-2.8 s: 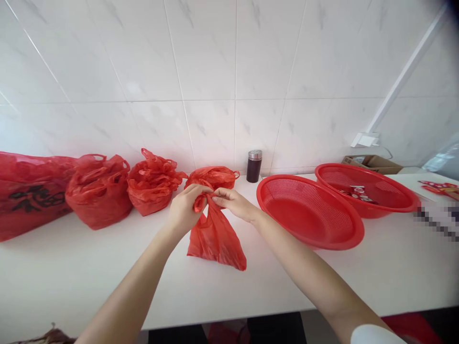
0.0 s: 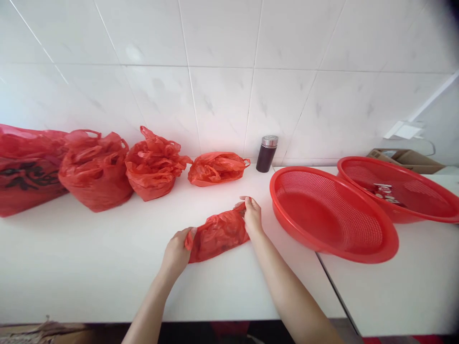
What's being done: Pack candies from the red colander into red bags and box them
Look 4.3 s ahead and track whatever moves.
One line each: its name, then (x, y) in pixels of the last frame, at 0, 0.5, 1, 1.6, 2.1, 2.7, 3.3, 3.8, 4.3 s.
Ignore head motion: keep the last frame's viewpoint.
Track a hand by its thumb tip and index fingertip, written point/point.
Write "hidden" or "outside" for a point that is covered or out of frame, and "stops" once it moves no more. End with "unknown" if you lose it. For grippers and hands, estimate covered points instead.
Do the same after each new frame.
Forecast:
red plastic bag: (219, 235) (228, 236) (240, 233) (63, 233) outside (34, 242) stops
red plastic bag: hidden hidden hidden hidden hidden (213, 170) (217, 177) (242, 191) (213, 217)
left hand: (195, 230)/(198, 243) (200, 245)/(205, 250) (231, 221)/(231, 216) (71, 212)/(63, 214) (2, 236)/outside (205, 195)/(204, 183) (209, 182)/(208, 168) unknown
right hand: (247, 196)/(240, 199) (255, 195)/(249, 194) (263, 190)/(256, 185) (236, 203)/(237, 203) (233, 206)/(234, 205) (233, 190)/(231, 186) (223, 186)/(221, 185) (284, 194)/(283, 191) (247, 225)/(249, 224)

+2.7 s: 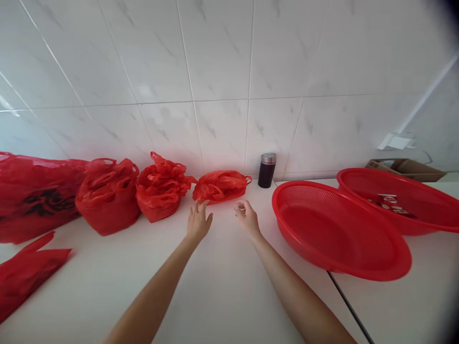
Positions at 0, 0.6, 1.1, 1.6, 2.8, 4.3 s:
red plastic bag: (217, 188) (221, 195) (246, 208) (219, 236) (221, 266) (246, 278)
left hand: (210, 213)/(208, 202) (213, 200)/(212, 187) unknown
right hand: (237, 207)/(234, 203) (227, 204)/(225, 203) (284, 210)/(284, 206) (253, 242)/(255, 241) (260, 261)/(249, 242) (285, 287)/(262, 252)

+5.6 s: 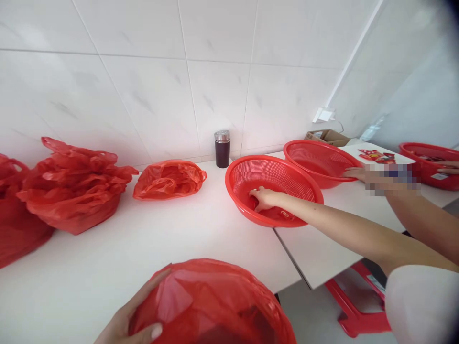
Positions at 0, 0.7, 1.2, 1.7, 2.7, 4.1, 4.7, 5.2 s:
red plastic bag: hidden (220, 270) (213, 268) (218, 269) (218, 269) (141, 320) (144, 322) (184, 290)
red and white candy packet: hidden (256, 180) (215, 243) (222, 240) (222, 240) (203, 265) hidden hidden
red candy packet with white label: hidden (252, 187) (219, 256) (222, 258) (222, 258) (195, 286) (174, 296) (175, 272)
red and gold candy packet: hidden (244, 186) (208, 267) (207, 267) (207, 267) (176, 293) hidden hidden
right hand: (255, 214)/(249, 197) (253, 199)/(244, 182) (229, 258)/(209, 255) (283, 223)/(267, 196) (262, 212)/(263, 208) (226, 242)/(219, 228) (239, 264)/(246, 271) (196, 288)/(197, 292)

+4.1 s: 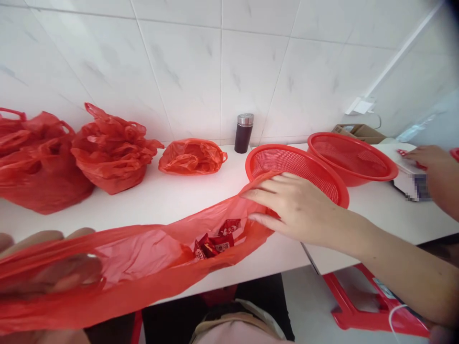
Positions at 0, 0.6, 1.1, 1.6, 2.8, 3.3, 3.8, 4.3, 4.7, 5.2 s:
red plastic bag: (179, 260) (185, 260) (207, 249) (203, 235) (201, 228) stops
red and white candy packet: (230, 228) hidden hidden (208, 219) (209, 210) (220, 203) (213, 203) stops
red candy packet with white label: (222, 245) (207, 247) (200, 234) (196, 228) (196, 228) (196, 228) (200, 222) (216, 210) (215, 192) (215, 192)
small red candy with round logo: (242, 242) (242, 242) (242, 242) (242, 242) (242, 242) (242, 242) (242, 242) (242, 242) (242, 242) (200, 237)
red and gold candy packet: (206, 247) hidden hidden (187, 228) stops
right hand: (253, 212)/(245, 201) (270, 229)/(274, 238) (219, 249)/(219, 253) (224, 222)/(213, 210) (214, 213)/(210, 206) (223, 206)/(221, 197) (205, 226)/(202, 214) (220, 202)/(226, 218) (208, 221)/(203, 221) (204, 240)/(206, 239)

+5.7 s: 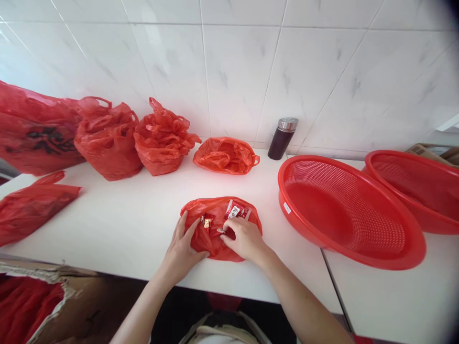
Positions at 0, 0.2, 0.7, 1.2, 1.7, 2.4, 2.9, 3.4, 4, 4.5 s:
red plastic bag: (219, 228) (219, 228) (219, 228) (219, 228) (219, 228) (222, 208) (227, 210) stops
small red candy with round logo: (222, 230) (231, 217) (246, 206) hidden hidden hidden hidden hidden hidden hidden
red and gold candy packet: (207, 223) (207, 223) (207, 223) (222, 211) (228, 198) (229, 195) hidden hidden (229, 190) (229, 190)
dark red candy packet with cream label: hidden hidden hidden (212, 209) (212, 209) (212, 209) (224, 213) (231, 197) (227, 204) (223, 206)
right hand: (223, 236)/(224, 234) (229, 223)/(233, 224) (246, 207)/(243, 210) (222, 217)/(223, 205) (224, 201)/(227, 202) (239, 196)/(233, 192) (222, 217)/(225, 204) (231, 193)/(230, 195) (236, 191)/(233, 206) (232, 196)/(232, 214)

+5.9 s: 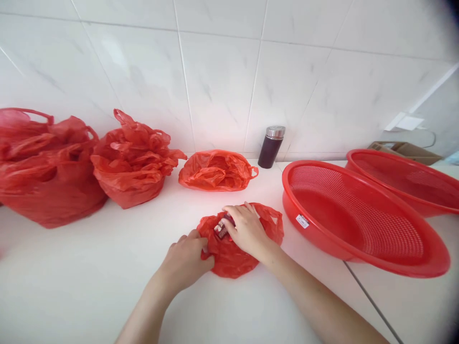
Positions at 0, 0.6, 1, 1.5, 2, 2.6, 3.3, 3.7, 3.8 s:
red plastic bag: (235, 243) (234, 245) (232, 239) (253, 235) (249, 237) (252, 283) (246, 259) (234, 259) (225, 241)
left hand: (209, 254)/(205, 262) (201, 238)/(201, 251) (148, 192)/(152, 172) (177, 157)/(179, 165) (187, 109)/(197, 118) (270, 148)/(269, 189) (229, 199)/(253, 183) (211, 225)/(220, 225) (192, 235)/(201, 235)
right hand: (227, 218)/(222, 211) (274, 234)/(266, 217) (302, 200)/(291, 170) (323, 116)/(302, 77) (320, 106)/(300, 82) (269, 168)/(254, 155) (254, 191)/(234, 173) (278, 188)/(275, 206) (276, 187)/(272, 202)

